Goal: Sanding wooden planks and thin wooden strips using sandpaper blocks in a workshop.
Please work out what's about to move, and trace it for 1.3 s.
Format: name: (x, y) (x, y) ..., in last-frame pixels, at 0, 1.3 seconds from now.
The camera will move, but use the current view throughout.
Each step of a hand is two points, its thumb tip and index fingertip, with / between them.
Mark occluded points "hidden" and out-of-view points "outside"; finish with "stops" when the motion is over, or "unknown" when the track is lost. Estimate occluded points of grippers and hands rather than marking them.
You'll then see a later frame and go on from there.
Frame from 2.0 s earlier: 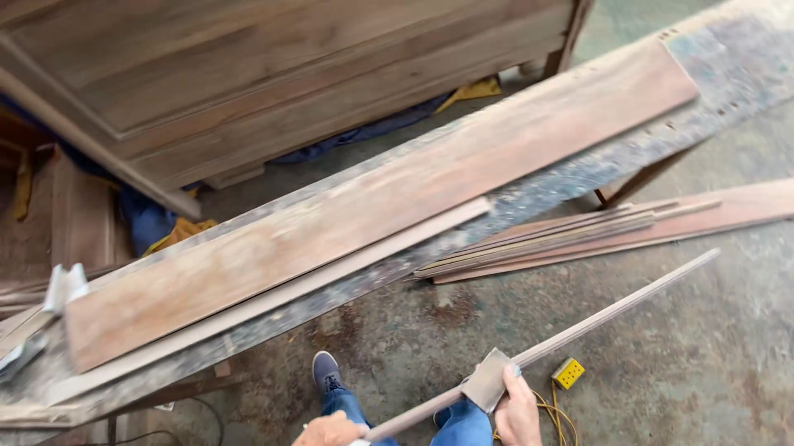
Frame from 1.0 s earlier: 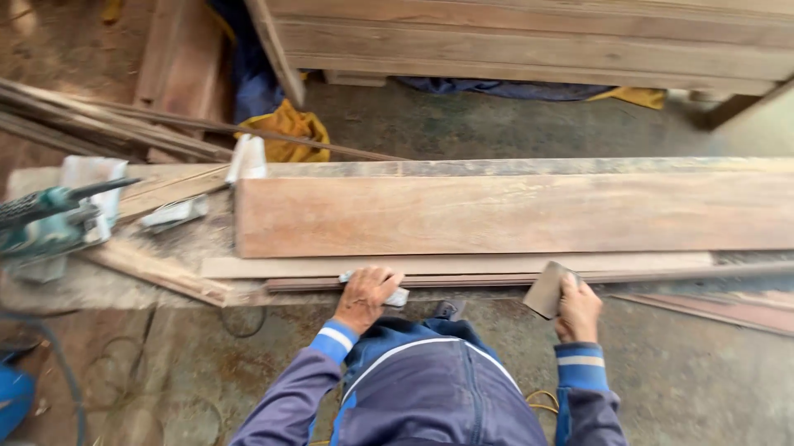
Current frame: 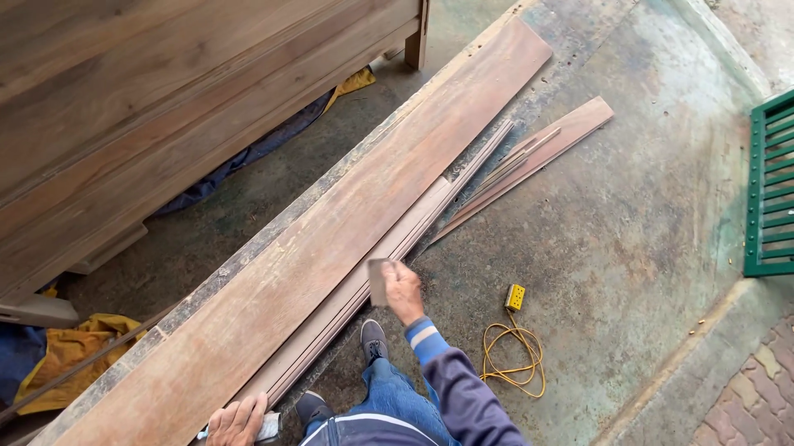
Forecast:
gray-brown sandpaper piece: (378, 281) (421, 231)
right hand: (391, 263)/(388, 265) (409, 242)/(413, 225)

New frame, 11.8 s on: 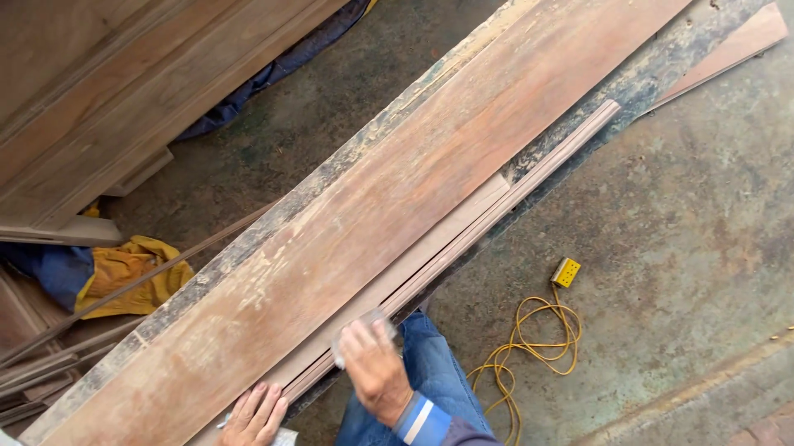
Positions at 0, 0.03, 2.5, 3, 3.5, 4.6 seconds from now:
long thin grooved wooden strip: (335, 357) (332, 361) hidden hidden (337, 345) (356, 338)
gray-brown sandpaper piece: (362, 334) (359, 338) (566, 132) (514, 191) (441, 265) (422, 285)
right hand: (373, 337)/(362, 317) (361, 349)/(348, 331) (561, 130)/(568, 119) (500, 201)/(500, 185) (419, 284)/(416, 267) (407, 302)/(400, 286)

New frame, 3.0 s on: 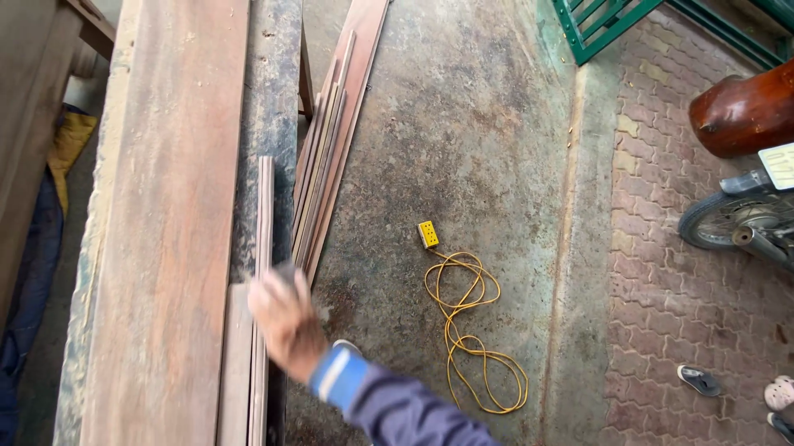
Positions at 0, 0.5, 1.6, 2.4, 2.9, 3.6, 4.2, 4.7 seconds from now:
gray-brown sandpaper piece: (263, 289) (264, 409) (270, 439) (263, 346) (261, 277) (274, 432) (269, 430) (272, 436)
right hand: (259, 308)/(246, 298) (264, 444)/(247, 435) outside (266, 358)/(247, 357) (264, 294)/(253, 279) (291, 434)/outside (287, 436)/(258, 445) (282, 445)/outside

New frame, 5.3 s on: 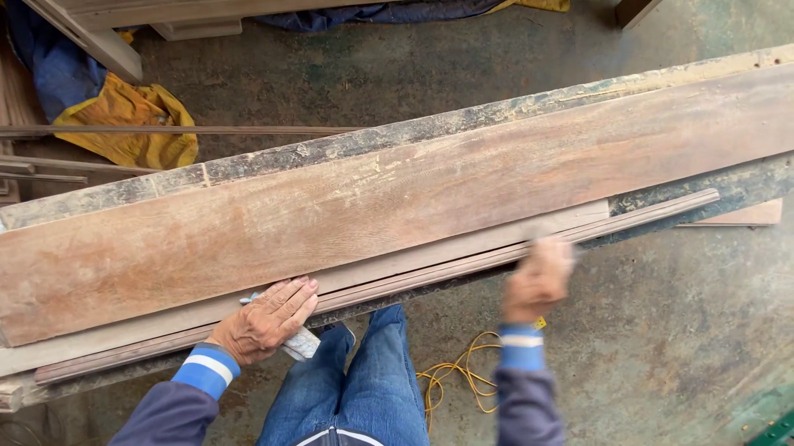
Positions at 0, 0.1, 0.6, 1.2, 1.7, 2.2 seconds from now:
long thin grooved wooden strip: (387, 285) (387, 290) (376, 294) (363, 295) stops
gray-brown sandpaper piece: (548, 242) (449, 274) (508, 253) (479, 262) (447, 266) (426, 277)
right hand: (539, 253)/(539, 237) (438, 290)/(427, 269) (521, 257)/(517, 256) (483, 264)/(484, 256) (458, 267)/(451, 260) (433, 283)/(426, 280)

